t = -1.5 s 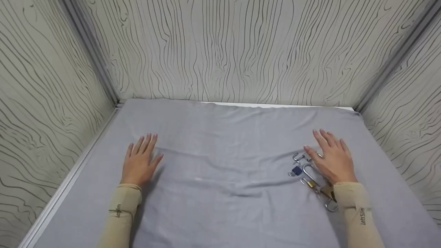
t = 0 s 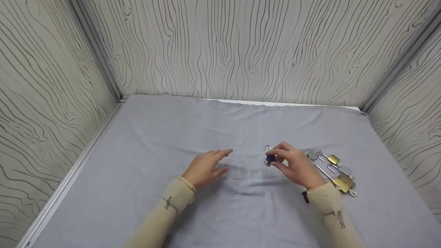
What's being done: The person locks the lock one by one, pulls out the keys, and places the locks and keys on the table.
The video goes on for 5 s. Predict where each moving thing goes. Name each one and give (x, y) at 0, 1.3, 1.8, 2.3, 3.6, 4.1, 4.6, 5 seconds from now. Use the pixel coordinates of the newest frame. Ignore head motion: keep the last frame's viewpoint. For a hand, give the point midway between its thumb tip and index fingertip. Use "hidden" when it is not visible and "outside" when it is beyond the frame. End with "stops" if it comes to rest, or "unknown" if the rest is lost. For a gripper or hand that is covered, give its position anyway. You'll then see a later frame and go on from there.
small blue padlock: (271, 157) (251, 157) stops
blue padlock's small keys: (267, 163) (258, 162) (259, 161) (261, 160) hidden hidden (259, 160) (260, 158)
left hand: (236, 165) (250, 157) (252, 152) (256, 160) (256, 162) (255, 163) (254, 161) (252, 161)
right hand: (274, 166) (256, 166) (257, 158) (262, 156) (262, 160) (261, 161) stops

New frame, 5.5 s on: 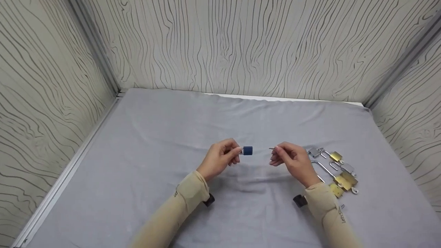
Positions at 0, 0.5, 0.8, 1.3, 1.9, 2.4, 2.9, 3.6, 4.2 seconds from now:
small blue padlock: (247, 150) (248, 152) (249, 152) (248, 153) (249, 151) (250, 150) (249, 155) (250, 161) (250, 161)
blue padlock's small keys: (273, 149) (263, 152) (262, 158) (258, 161) stops
left hand: (248, 158) (248, 159) (247, 159) (247, 160) (248, 158) (251, 155) (250, 162) (251, 171) (250, 171)
right hand: (277, 157) (269, 159) (266, 164) (264, 168) (259, 155) (256, 158) (255, 161) (256, 167) (256, 168)

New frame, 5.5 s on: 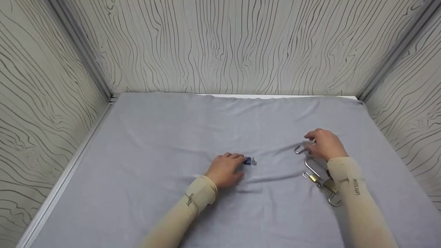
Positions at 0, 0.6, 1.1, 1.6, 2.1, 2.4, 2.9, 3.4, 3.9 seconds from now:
small silver padlock: (307, 147) (308, 146) (297, 140) (262, 146) (256, 145) (256, 143) (255, 150) (253, 150) (251, 153)
silver padlock's key bunch: hidden hidden hidden hidden hidden (263, 141) (263, 158) (260, 160) (259, 159)
left hand: (250, 171) (252, 172) (255, 170) (263, 164) (256, 157) (254, 155) (256, 157) (257, 158) (254, 155)
right hand: (309, 148) (312, 155) (300, 145) (267, 151) (259, 152) stops

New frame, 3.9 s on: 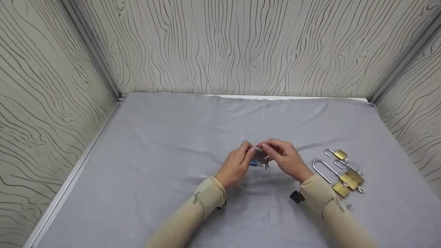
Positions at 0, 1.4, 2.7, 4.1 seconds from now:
small silver padlock: (258, 154) (254, 154) (239, 150) (233, 149)
silver padlock's key bunch: (266, 161) (262, 158) (256, 153) (239, 160)
left hand: (261, 157) (260, 156) (245, 153) (238, 151)
right hand: (264, 155) (265, 165) (260, 157) (238, 155)

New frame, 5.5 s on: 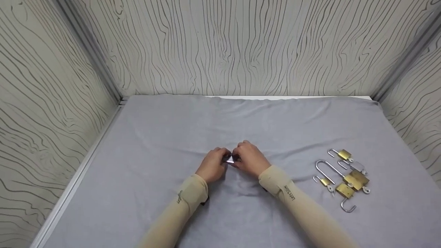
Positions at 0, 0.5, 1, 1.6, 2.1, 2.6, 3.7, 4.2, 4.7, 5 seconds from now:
small brass padlock: (325, 182) (325, 182) (324, 182) (322, 182) (319, 173) (287, 148) (263, 159) (263, 163) (263, 159) (263, 159)
brass padlock's small keys: (331, 189) (331, 189) (331, 189) hidden hidden hidden (272, 162) (270, 170) (269, 168) (268, 167)
left hand: (233, 164) (236, 166) (239, 167) (240, 168) (240, 167) (254, 165) (264, 167) (264, 173) (267, 168) (269, 170)
right hand: (238, 166) (251, 159) (305, 166) (327, 190) (321, 180) (289, 156) (266, 167) (266, 171) (265, 166) (264, 165)

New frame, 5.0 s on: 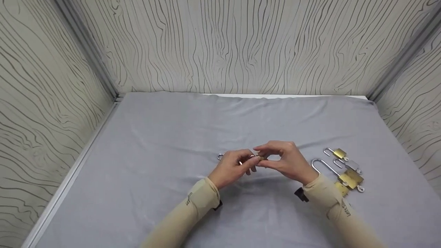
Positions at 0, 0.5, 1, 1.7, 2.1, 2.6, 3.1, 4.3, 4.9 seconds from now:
small brass padlock: (260, 157) (257, 158) (247, 151) (249, 153) (252, 155) (253, 156) (253, 156) (272, 157) (268, 164)
brass padlock's small keys: (264, 165) (263, 163) (271, 153) (278, 155) (279, 161) (277, 163) (278, 163) (276, 165) hidden
left hand: (265, 168) (263, 166) (255, 161) (256, 162) (259, 164) (259, 164) (260, 164) (266, 171) (268, 176)
right hand: (260, 163) (264, 166) (275, 161) (281, 161) (284, 167) (283, 169) (283, 164) (276, 164) (273, 170)

